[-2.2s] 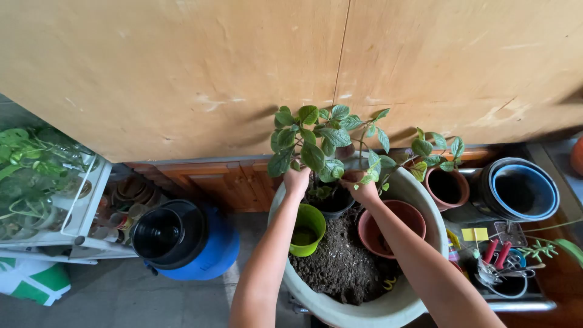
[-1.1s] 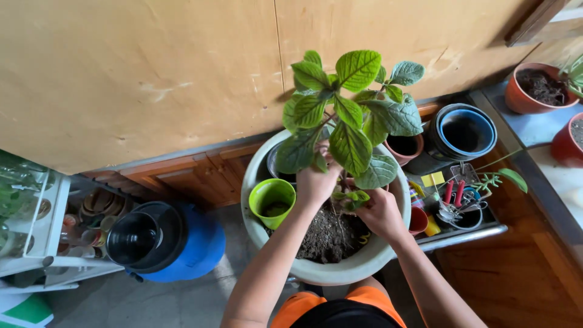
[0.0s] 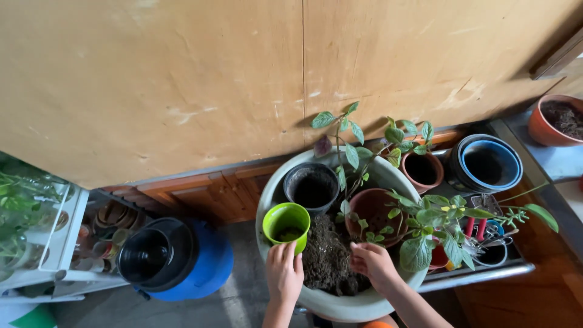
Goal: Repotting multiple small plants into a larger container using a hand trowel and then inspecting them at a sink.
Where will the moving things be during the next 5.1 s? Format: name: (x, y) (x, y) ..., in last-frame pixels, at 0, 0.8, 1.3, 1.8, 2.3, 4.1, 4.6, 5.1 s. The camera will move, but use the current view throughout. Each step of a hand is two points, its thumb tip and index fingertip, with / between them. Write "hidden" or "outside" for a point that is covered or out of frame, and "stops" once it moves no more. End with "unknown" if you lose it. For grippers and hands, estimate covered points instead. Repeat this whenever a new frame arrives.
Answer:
black plastic pot: (312, 189) (363, 164) (457, 188) (440, 194) (332, 232) (325, 215) (303, 197) (251, 187)
small lime green pot: (286, 228) (278, 215) (366, 199) (372, 214) (377, 211) stops
left hand: (300, 253)/(295, 242) (280, 243)/(280, 239) (360, 223)/(360, 221) (367, 222)/(366, 211) (288, 260)/(301, 221) (319, 245)/(280, 233) (277, 225)/(272, 204) (227, 220)/(228, 204)
right hand: (351, 244)/(353, 251) (375, 193)/(375, 189) (460, 227)/(463, 224) (447, 227)/(448, 221) (358, 235)/(351, 222) unknown

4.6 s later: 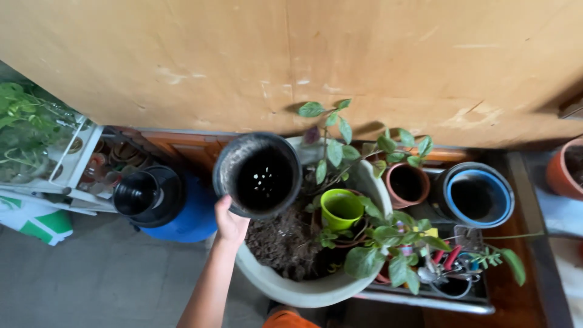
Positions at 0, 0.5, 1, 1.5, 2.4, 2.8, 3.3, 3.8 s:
black plastic pot: (258, 175) (214, 155) (211, 183) (207, 188) (213, 187) (221, 184) (223, 183) (234, 185)
blue trowel with orange handle: hidden (306, 261) (277, 241) (289, 247) (291, 198) (291, 220) (275, 224) (302, 231)
left hand: (227, 194)/(232, 174) (182, 178)/(192, 164) (181, 205)/(183, 185) (180, 212)/(182, 190) (187, 210)/(187, 189) (200, 199)/(184, 178) (200, 200)/(189, 180) (224, 202)/(206, 174)

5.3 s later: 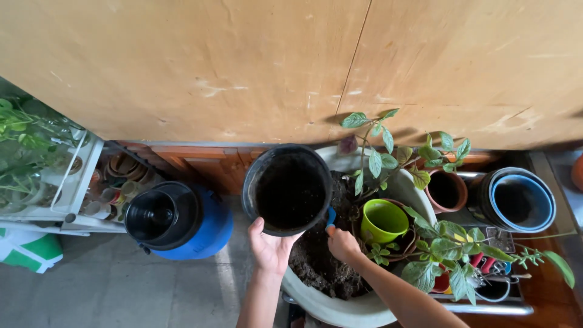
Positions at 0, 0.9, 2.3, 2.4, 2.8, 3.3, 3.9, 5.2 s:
black plastic pot: (287, 190) (292, 190) (304, 187) (306, 191) (296, 185) (318, 202) (316, 208) (314, 212)
blue trowel with orange handle: (331, 221) (369, 246) (325, 228) (324, 232) (346, 243) (399, 223) (401, 186) (437, 249)
left hand: (261, 217)/(275, 194) (280, 221)/(266, 188) (289, 217)/(276, 191) (290, 219)/(279, 195) (282, 217)/(276, 190) (307, 229)/(294, 201) (306, 237)/(302, 215) (324, 204)/(320, 200)
right hand: (333, 237)/(335, 240) (372, 256)/(382, 272) (326, 238)/(330, 245) (322, 233)/(326, 245) (346, 246)/(361, 267) (406, 232)/(441, 251) (415, 197)/(442, 213) (443, 278)/(439, 271)

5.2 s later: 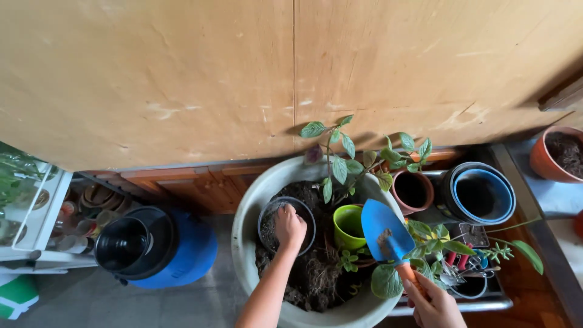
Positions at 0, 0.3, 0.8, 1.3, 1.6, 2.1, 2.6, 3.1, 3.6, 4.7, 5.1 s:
blue trowel with orange handle: (395, 251) (357, 278) (299, 274) (301, 281) stops
tall cutting with green and purple leaves: (397, 158) (397, 158) (397, 158) (397, 158) (391, 157) (432, 144) (337, 125) (251, 184) (269, 164) (218, 151) (211, 134)
left hand: (294, 216)/(289, 212) (258, 222)/(253, 217) (255, 219)/(253, 207) (288, 241)/(286, 243) (289, 237)/(288, 223) (284, 234)/(286, 227) (249, 240)/(246, 226) (272, 223)/(260, 207) (278, 200)/(277, 195) (255, 185)/(252, 179) (233, 161)/(217, 155)
right hand: (405, 280)/(403, 273) (367, 291)/(375, 311) (310, 285)/(314, 292) (349, 201)/(353, 198) (348, 178)/(352, 183) (375, 174)/(373, 174) (308, 183)/(308, 172) (273, 212)/(274, 207) (281, 205)/(281, 206) (301, 270)/(293, 250) (299, 204)/(303, 205)

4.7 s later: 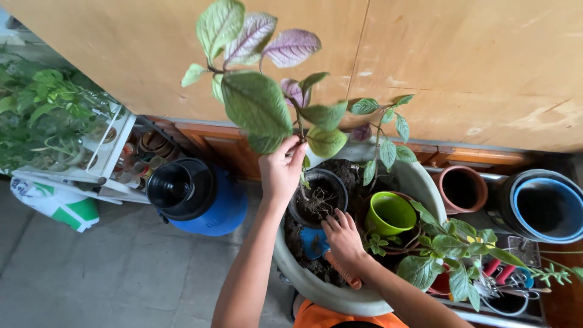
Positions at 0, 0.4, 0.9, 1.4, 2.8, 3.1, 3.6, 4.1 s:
black plastic pot: (318, 198) (326, 198) (322, 192) (323, 177) (311, 193) (310, 193) (309, 195) (305, 195)
tall cutting with green and purple leaves: (278, 105) (278, 81) (272, 73) (263, 75) (275, 131) (268, 131) (270, 127) (266, 131)
left hand: (305, 147)/(303, 141) (292, 115)/(277, 107) (285, 98)/(272, 94) (289, 97)/(280, 101) (282, 167)/(280, 159) (279, 174)/(271, 160) (280, 172)/(274, 163) (283, 181)/(274, 166)
right hand: (329, 244)/(325, 224) (339, 181)/(341, 183) (350, 169)/(348, 176) (323, 204)/(324, 204) (322, 226)/(320, 216) (319, 223)/(319, 216) (312, 228)/(315, 217) (311, 230)/(314, 217)

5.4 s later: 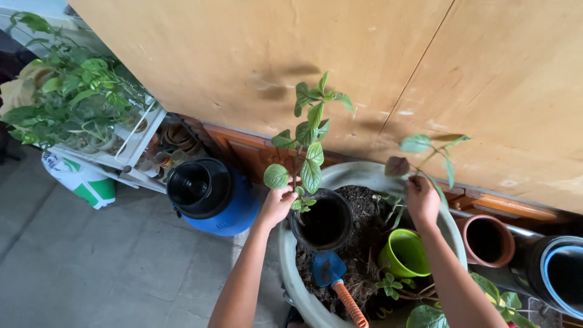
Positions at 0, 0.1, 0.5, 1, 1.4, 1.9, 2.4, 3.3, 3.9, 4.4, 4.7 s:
tall cutting with green and purple leaves: (305, 141) (306, 141) (283, 145) (278, 144) (274, 147) (284, 148) (339, 138) (338, 134) stops
slender cutting with one purple leaf: (424, 166) (434, 174) (515, 206) (393, 200) (385, 240) (376, 250) (391, 218) (342, 267) (319, 265) (272, 243) (266, 244)
left hand: (302, 190)/(302, 188) (301, 190)/(300, 188) (294, 197)/(296, 184) (299, 197)/(297, 180) (298, 199)/(294, 185) (302, 198)/(300, 182) (314, 186)/(314, 171) (295, 186)/(290, 176) (318, 243)/(317, 238) (296, 233)/(296, 223) (294, 230)/(290, 240)
right hand: (409, 182)/(413, 179) (420, 186)/(425, 183) (488, 194)/(496, 200) (380, 196)/(384, 196) (358, 227)/(360, 217) (349, 236)/(349, 227) (360, 215)/(365, 209) (333, 262)/(326, 253) (326, 260)/(321, 259) (336, 201)/(334, 193) (305, 172)/(314, 169)

